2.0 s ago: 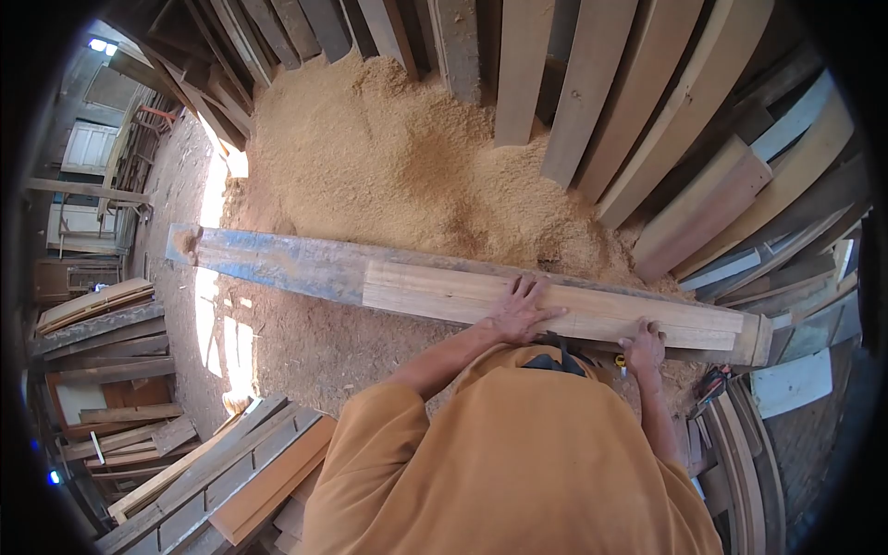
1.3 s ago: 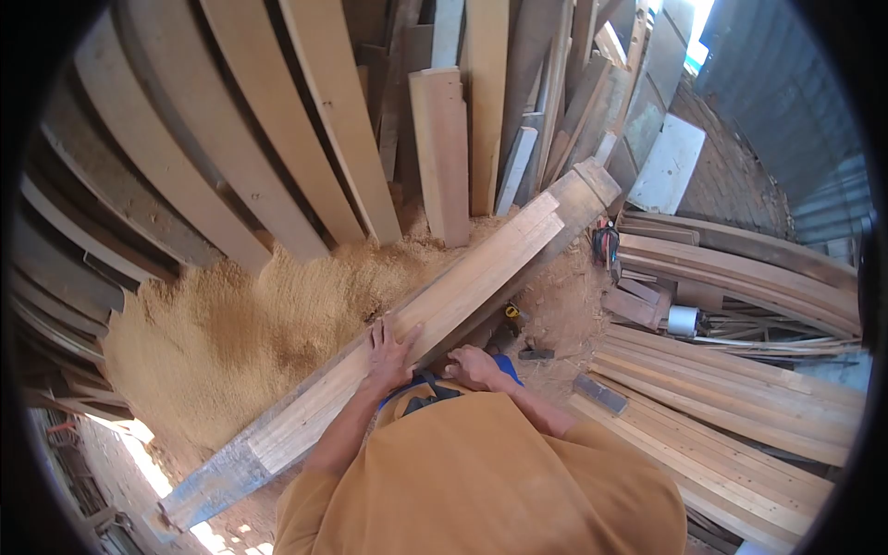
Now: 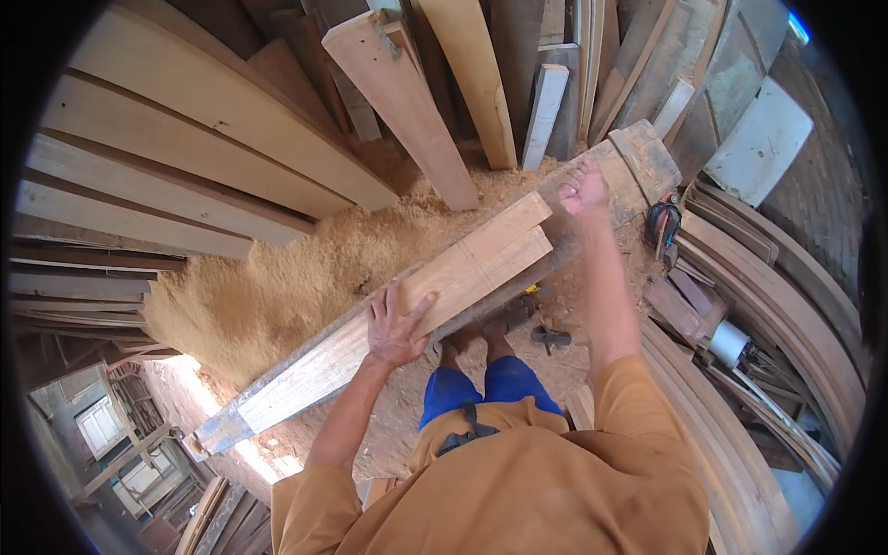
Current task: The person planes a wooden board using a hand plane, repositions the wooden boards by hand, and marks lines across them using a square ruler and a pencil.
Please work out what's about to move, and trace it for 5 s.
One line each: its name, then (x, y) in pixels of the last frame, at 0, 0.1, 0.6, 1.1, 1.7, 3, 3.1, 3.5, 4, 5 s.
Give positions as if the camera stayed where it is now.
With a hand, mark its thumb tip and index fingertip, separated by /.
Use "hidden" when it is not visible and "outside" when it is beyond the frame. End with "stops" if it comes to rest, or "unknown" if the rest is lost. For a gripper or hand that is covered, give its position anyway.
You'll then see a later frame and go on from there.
dark pencil: hidden hidden (626, 227) hidden hidden hidden hidden hidden (525, 304) hidden
right hand: (585, 153)/(585, 171) (592, 152)/(592, 170) (613, 224)/(608, 239) (542, 315)/(542, 318) (525, 291)/(530, 283) (490, 270)/(493, 269) (489, 271)/(493, 269) (485, 268)/(490, 269) (533, 306)/(536, 311) (485, 275)/(493, 278)

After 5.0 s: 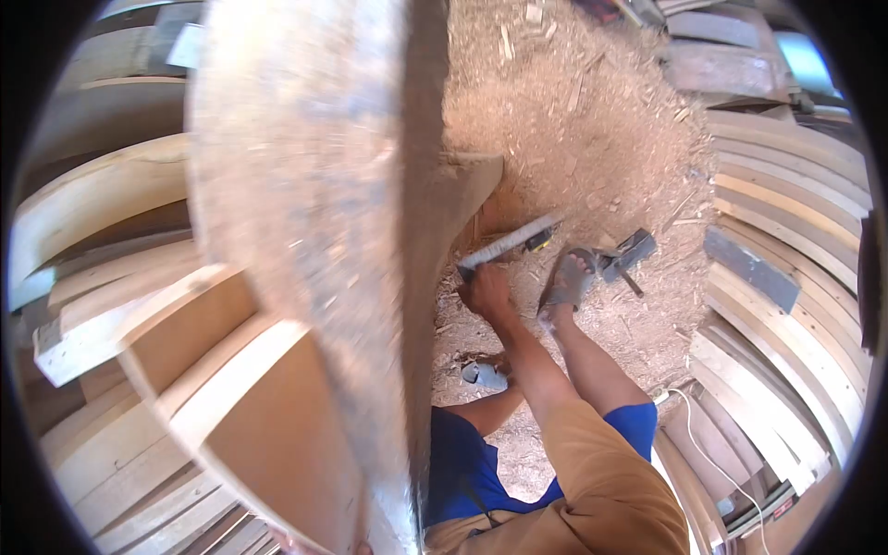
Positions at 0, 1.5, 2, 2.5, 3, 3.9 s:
metal square ruler with black handle: (493, 250) hidden hidden hidden hidden outside
right hand: (464, 285)/(478, 274) outside (52, 364)/(78, 333) (87, 308)/(116, 305) (92, 331)/(123, 317) (161, 548)/(163, 540)

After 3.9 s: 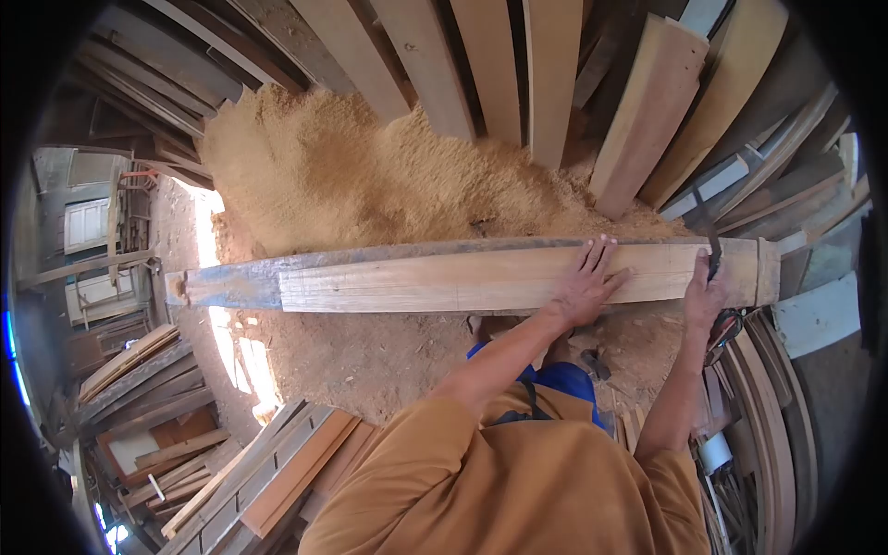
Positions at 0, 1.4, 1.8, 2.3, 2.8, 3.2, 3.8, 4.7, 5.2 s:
long pale wooden board: (534, 264) (493, 262) (517, 272) (511, 267) (509, 260) (519, 257) stops
long pale wooden board: (534, 293) (509, 290) (518, 301) (512, 294) (509, 288) (520, 285) stops
metal square ruler with black handle: (710, 239) (570, 247) (566, 238) (570, 238) (565, 237) (555, 238) (538, 296) (474, 291) (465, 281)
left hand: (606, 302)/(631, 270) (371, 307)/(377, 287) (376, 309)/(381, 287) (377, 307)/(382, 287) (376, 309)/(381, 286) (377, 311)/(379, 288) (253, 481)/(275, 510) (420, 312)/(430, 261) (433, 316)/(449, 282)
right hand: (704, 252)/(706, 261) (558, 260)/(578, 263) (548, 265)/(564, 266) (546, 270)/(561, 267) (544, 263)/(561, 265) (549, 260)/(560, 269) (530, 329)/(526, 322) (473, 332)/(472, 330) (461, 325)/(464, 327)

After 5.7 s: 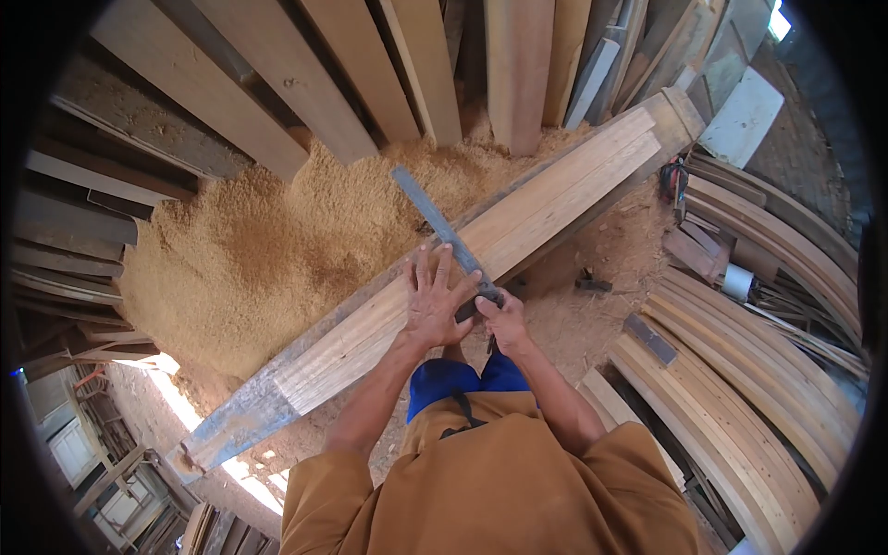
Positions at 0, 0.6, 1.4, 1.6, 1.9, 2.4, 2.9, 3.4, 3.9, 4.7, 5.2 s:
metal square ruler with black handle: (458, 250) (459, 246) (459, 246) (460, 245) (459, 244) (460, 244) (458, 245) (427, 267) (434, 258) stops
dark pencil: hidden (545, 289) (549, 286) (555, 278) (567, 277) (517, 288) (501, 290) (472, 309) (481, 302) stops
left hand: (468, 320)/(478, 275) (472, 318)/(480, 280) (474, 317)/(481, 279) (475, 318)/(482, 277) (474, 318)/(482, 277) (474, 317)/(482, 276) (471, 320)/(478, 273) (440, 342)/(437, 291) (445, 339)/(452, 297) (451, 335)/(457, 291) (451, 335)/(456, 291)
right hand: (477, 295)/(482, 297) (536, 291)/(533, 279) (540, 285)/(537, 276) (551, 273)/(548, 271) (548, 271)/(546, 274) (503, 291)/(505, 292) (485, 296)/(479, 290) (454, 320)/(452, 317) (464, 310)/(464, 310) (464, 307)/(459, 302) (463, 308)/(458, 302)

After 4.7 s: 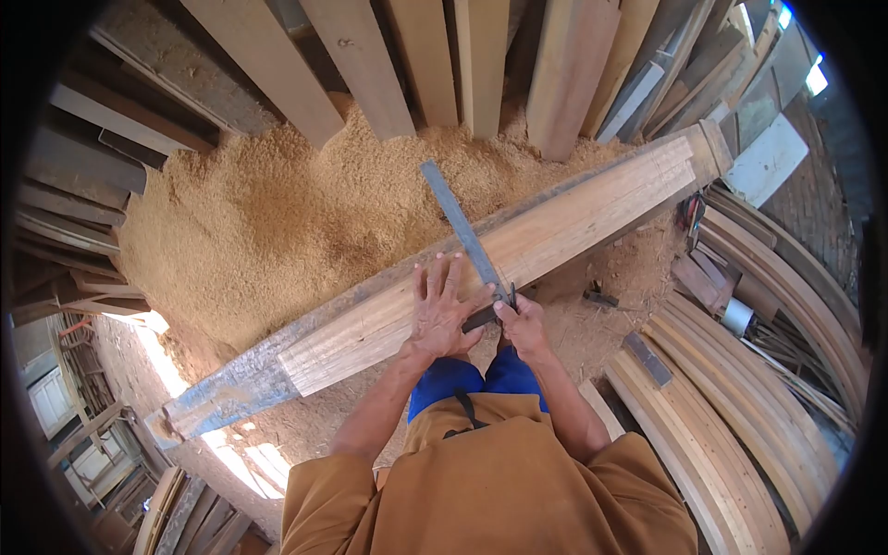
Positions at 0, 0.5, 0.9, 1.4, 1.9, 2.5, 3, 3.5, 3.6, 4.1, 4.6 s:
long pale wooden board: (493, 244) (493, 244) (493, 244) (493, 244) (489, 247) (475, 238) (484, 223) (480, 217) (481, 217) (478, 210) (483, 202)
metal square ruler with black handle: (475, 248) (475, 249) (474, 248) (514, 237) (526, 204) (574, 214) (655, 287) (589, 330) (586, 331) (578, 330) (566, 331)
dark pencil: (512, 297) (512, 296) (513, 296) (554, 268) (562, 255) (574, 279) (623, 339) (585, 361) (584, 361) (580, 357) (573, 358)
left hand: (480, 331)/(495, 287) (480, 330)/(494, 287) (480, 331)/(496, 286) (471, 299)/(448, 255) (452, 281)/(429, 263) (446, 268)/(418, 239) (444, 265)/(413, 228) stops
right hand: (497, 304)/(491, 298) (497, 304)/(491, 298) (497, 303)/(491, 297) (538, 267)/(539, 272) (548, 240)/(547, 243) (577, 253)/(575, 258) (639, 320)/(632, 322) (590, 344)/(585, 345) (587, 344)/(583, 345) (579, 340)/(576, 345) (572, 339)/(569, 347)

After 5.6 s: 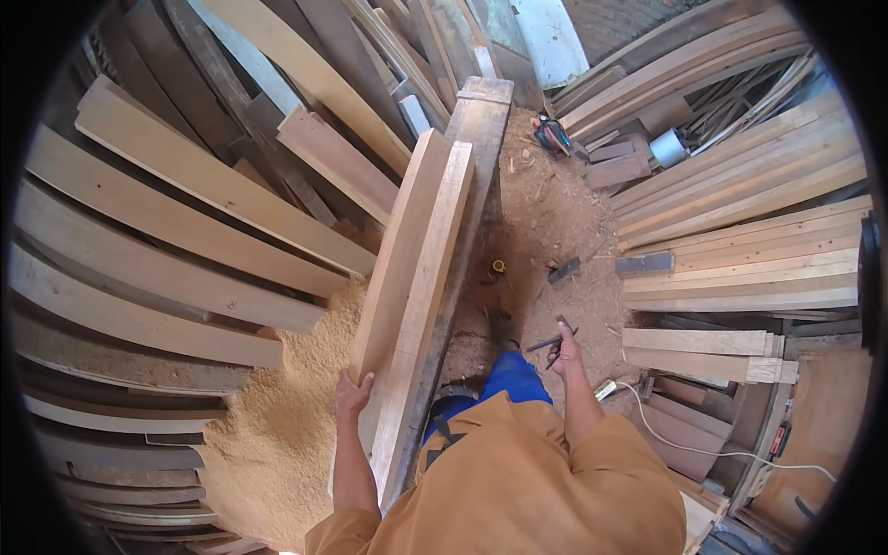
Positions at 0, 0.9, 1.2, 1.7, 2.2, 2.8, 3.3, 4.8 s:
long pale wooden board: (384, 298) (388, 298) (391, 292) (396, 293) (394, 290) (395, 289) (387, 292) (383, 337)
long pale wooden board: (416, 319) (416, 319) (446, 312) (444, 306) (434, 299) (429, 292) (424, 293) (403, 343)
metal square ruler with black handle: (558, 336) (480, 189) (472, 225) (468, 214) (466, 214) (466, 214) (474, 220) (483, 255)
dark pencil: (562, 348) (497, 233) (472, 194) (473, 192) (469, 190) (468, 188) (472, 188) hidden
left hand: (372, 376)/(348, 371) (378, 381)/(350, 377) (380, 381)/(351, 376) (380, 382)/(353, 378) (382, 382)/(352, 378) (381, 381)/(351, 376) (380, 378)/(352, 375) (408, 399)/(376, 371)
right hand: (561, 322)/(558, 333) (462, 188)/(468, 200) (453, 192)/(462, 204) (458, 193)/(468, 201) (453, 191)/(465, 202) (451, 191)/(463, 202) (457, 193)/(468, 204) (466, 255)/(471, 258)

